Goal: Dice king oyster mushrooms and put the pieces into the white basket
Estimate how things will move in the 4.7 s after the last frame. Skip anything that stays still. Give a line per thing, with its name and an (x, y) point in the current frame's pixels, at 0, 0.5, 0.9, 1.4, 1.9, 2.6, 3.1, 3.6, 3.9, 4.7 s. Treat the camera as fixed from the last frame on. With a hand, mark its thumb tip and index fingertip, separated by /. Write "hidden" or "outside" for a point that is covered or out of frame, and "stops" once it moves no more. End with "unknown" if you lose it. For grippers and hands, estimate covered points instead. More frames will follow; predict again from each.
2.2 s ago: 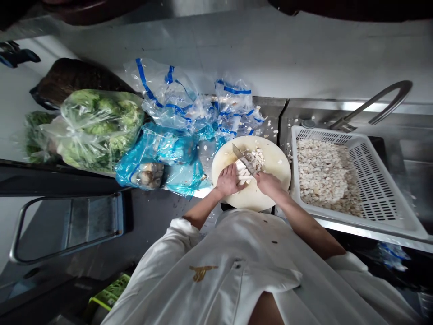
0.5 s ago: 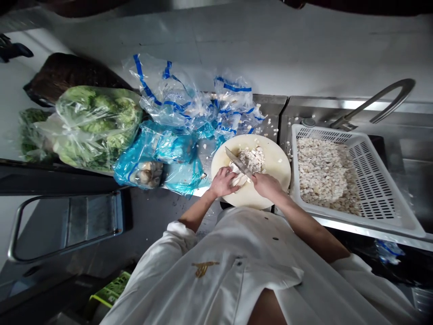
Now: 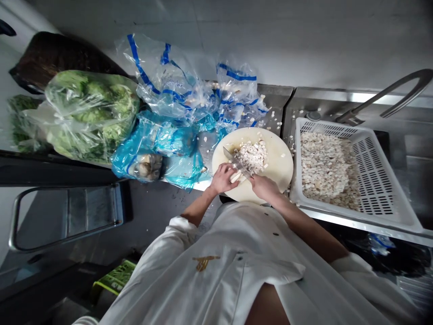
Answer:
steel cleaver: (239, 165) (234, 167) (239, 168) (245, 164) (246, 161) (244, 177) (239, 187) (231, 191) (241, 167) (230, 172)
left hand: (238, 183)/(237, 172) (236, 184)/(235, 174) (239, 180)/(238, 172) (231, 183)/(231, 177) (232, 184)/(234, 181) (236, 201)/(238, 194) (240, 202)/(240, 198) (240, 201)/(241, 196) (247, 189)/(246, 181) (247, 186)/(246, 180)
right hand: (250, 177)/(252, 180) (248, 181)/(249, 184) (250, 180)/(251, 183) (256, 179)/(257, 182) (260, 177)/(261, 180) (263, 185)/(267, 187) (260, 192)/(263, 194) (253, 192)/(256, 193) (262, 175)/(265, 177) (251, 176)/(253, 177)

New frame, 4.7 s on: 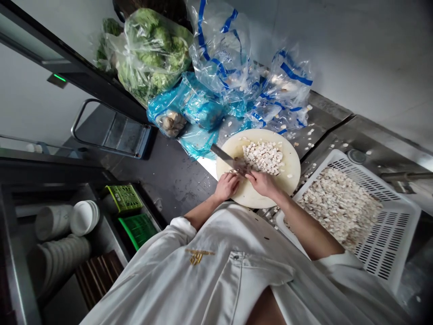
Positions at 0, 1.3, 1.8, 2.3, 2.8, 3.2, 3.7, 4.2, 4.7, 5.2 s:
steel cleaver: (231, 162) (241, 151) (259, 166) (250, 176) (256, 175) (249, 172) (250, 168) (246, 168) (243, 168) (236, 162)
left hand: (239, 182)/(242, 177) (239, 191)/(243, 177) (245, 188)/(246, 174) (239, 185)/(242, 174) (244, 174)/(248, 170) (242, 182)/(244, 177) (240, 181)/(244, 176) (239, 184)/(242, 180) (234, 180)/(238, 175) (230, 179)/(235, 174)
right hand: (247, 175)/(250, 178) (253, 173)/(255, 178) (262, 189)/(260, 194) (255, 195)/(258, 201) (259, 196)/(260, 202) (252, 193)/(254, 197) (253, 187)/(254, 191) (249, 189)/(251, 193) (244, 185)/(246, 189) (240, 183)/(242, 186)

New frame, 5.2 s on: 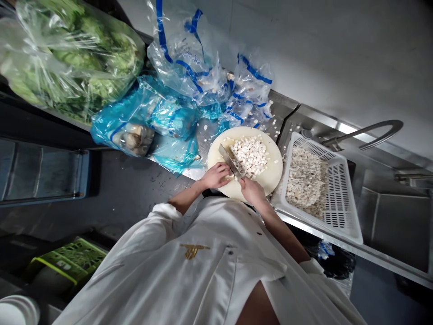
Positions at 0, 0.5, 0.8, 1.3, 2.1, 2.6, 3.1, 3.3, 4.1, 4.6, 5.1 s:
steel cleaver: (231, 163) (227, 166) (223, 167) (279, 172) (256, 194) (327, 213) (260, 185) (236, 174) (233, 165) (230, 169) hidden
small mushroom scrap: (198, 157) hidden hidden hidden hidden hidden hidden (199, 156) (222, 151) (222, 153) hidden
left hand: (230, 182)/(232, 175) (224, 180)/(228, 177) (223, 184)/(227, 179) (248, 186)/(257, 169) (262, 179)/(265, 169) (335, 187)/(330, 177) (235, 148)/(237, 147) (200, 158)/(200, 156) (222, 155)/(224, 155) (220, 156)/(222, 158) (243, 149)/(244, 134)
right hand: (243, 182)/(244, 184) (237, 183)/(238, 186) (233, 183)/(233, 186) (275, 192)/(273, 195) (255, 198)/(257, 207) (320, 226)/(321, 233) unknown

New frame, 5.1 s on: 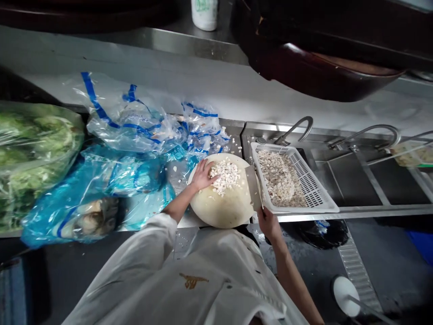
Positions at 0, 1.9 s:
left hand: (219, 177)/(213, 163) (239, 213)/(236, 196)

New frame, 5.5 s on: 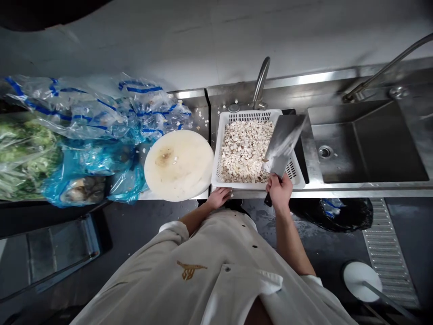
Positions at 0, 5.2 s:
steel cleaver: (284, 142) (132, 166)
right hand: (270, 172)/(275, 178) (137, 177)/(150, 181)

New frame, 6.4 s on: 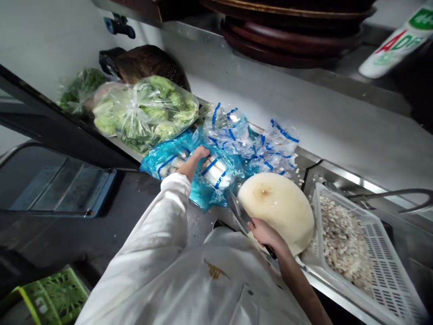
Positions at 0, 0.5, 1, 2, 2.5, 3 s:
steel cleaver: (239, 212) (232, 212) (229, 210) (253, 171) (249, 184) (257, 181)
blue-taped pack of king oyster mushrooms: hidden (220, 173) (219, 177) (218, 187) (218, 174) (230, 171)
right hand: (246, 223)/(248, 229) (240, 227)/(239, 229) (238, 226)/(237, 228) (246, 168)/(248, 172) (254, 193)/(259, 196) (260, 197)/(262, 204)

